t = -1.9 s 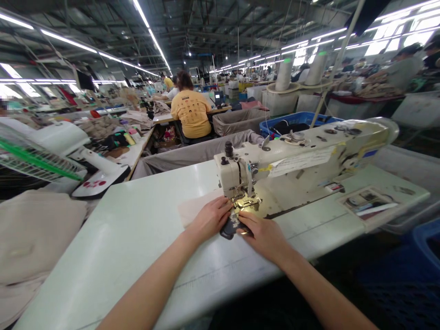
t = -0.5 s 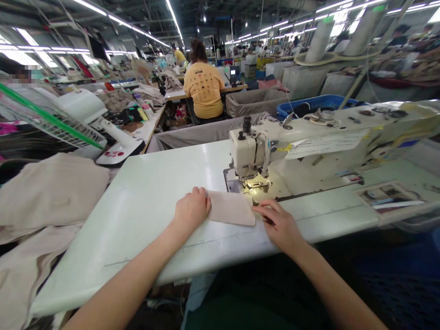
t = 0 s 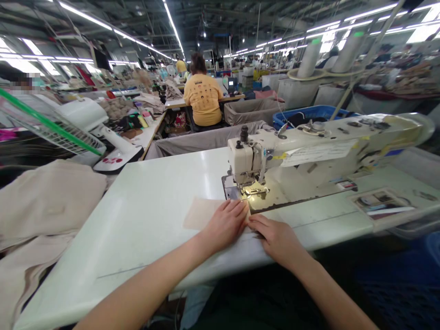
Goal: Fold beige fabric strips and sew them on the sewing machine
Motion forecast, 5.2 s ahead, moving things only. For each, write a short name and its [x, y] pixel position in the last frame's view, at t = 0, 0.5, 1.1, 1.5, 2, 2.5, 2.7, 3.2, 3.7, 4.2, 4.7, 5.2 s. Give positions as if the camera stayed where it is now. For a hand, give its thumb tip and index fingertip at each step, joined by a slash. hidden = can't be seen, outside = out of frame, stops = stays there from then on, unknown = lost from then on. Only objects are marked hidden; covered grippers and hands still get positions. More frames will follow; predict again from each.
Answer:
folded beige fabric strip: [215, 214] [217, 208] [217, 207] [216, 204] [213, 187] [213, 188] [213, 188] [234, 233] [241, 231] [243, 230] [239, 209] [239, 209]
small dark thread snips: [258, 235] [255, 219] [254, 218] [255, 226] [249, 209] [251, 214] [250, 214] [253, 213] [256, 231] [257, 231] [253, 207] [257, 212]
left hand: [245, 221]/[250, 210] [244, 209]/[245, 201] [245, 208]/[246, 199] [245, 223]/[248, 218] [240, 200]/[240, 202] [239, 201]/[244, 196] [239, 201]/[244, 196] [243, 214]/[243, 211] [243, 225]/[249, 217] [244, 225]/[250, 216] [239, 203]/[243, 201] [239, 204]/[244, 200]
right hand: [266, 234]/[246, 226] [261, 219]/[245, 213] [260, 218]/[243, 212] [264, 226]/[245, 214] [253, 207]/[241, 202] [256, 214]/[243, 204] [256, 214]/[243, 204] [254, 213]/[245, 207] [259, 229]/[247, 223] [259, 226]/[249, 223] [252, 206]/[244, 204] [257, 212]/[253, 210]

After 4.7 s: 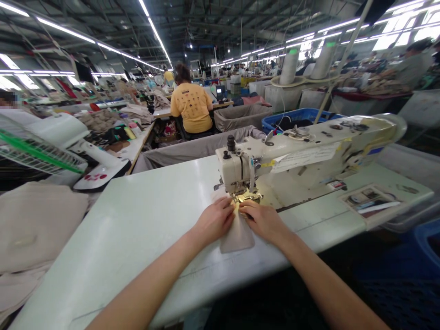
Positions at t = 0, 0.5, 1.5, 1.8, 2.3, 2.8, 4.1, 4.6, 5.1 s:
folded beige fabric strip: [234, 220] [233, 220] [228, 246] [237, 245] [239, 245] [242, 246] [231, 215] stops
small dark thread snips: [247, 216] [253, 221] [253, 223] [248, 234] [250, 233] [252, 234] [245, 219] [248, 223] [260, 218]
left hand: [233, 214]/[237, 211] [233, 215]/[238, 210] [229, 232]/[234, 216] [237, 228]/[238, 214] [240, 226]/[240, 214] [240, 227]/[240, 211] [237, 220]/[239, 216] stops
right hand: [246, 215]/[239, 214] [252, 221]/[248, 220] [250, 222]/[244, 217] [243, 231]/[237, 227] [249, 231]/[242, 227] [250, 231]/[242, 227] [244, 218]/[239, 214] [248, 223]/[240, 218] [261, 219]/[255, 214]

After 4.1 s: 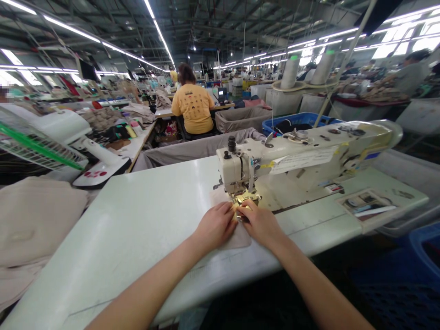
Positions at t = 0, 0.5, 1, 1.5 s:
folded beige fabric strip: [230, 215] [229, 215] [231, 217] [218, 222]
small dark thread snips: [243, 219] [246, 224] [259, 219] [257, 219]
left hand: [236, 220]/[237, 216] [235, 221]/[237, 216] [235, 222]/[237, 213] [221, 232]/[228, 219]
right hand: [242, 218]/[238, 214] [246, 223]/[239, 218] [259, 219]/[253, 215] [258, 220]/[253, 216]

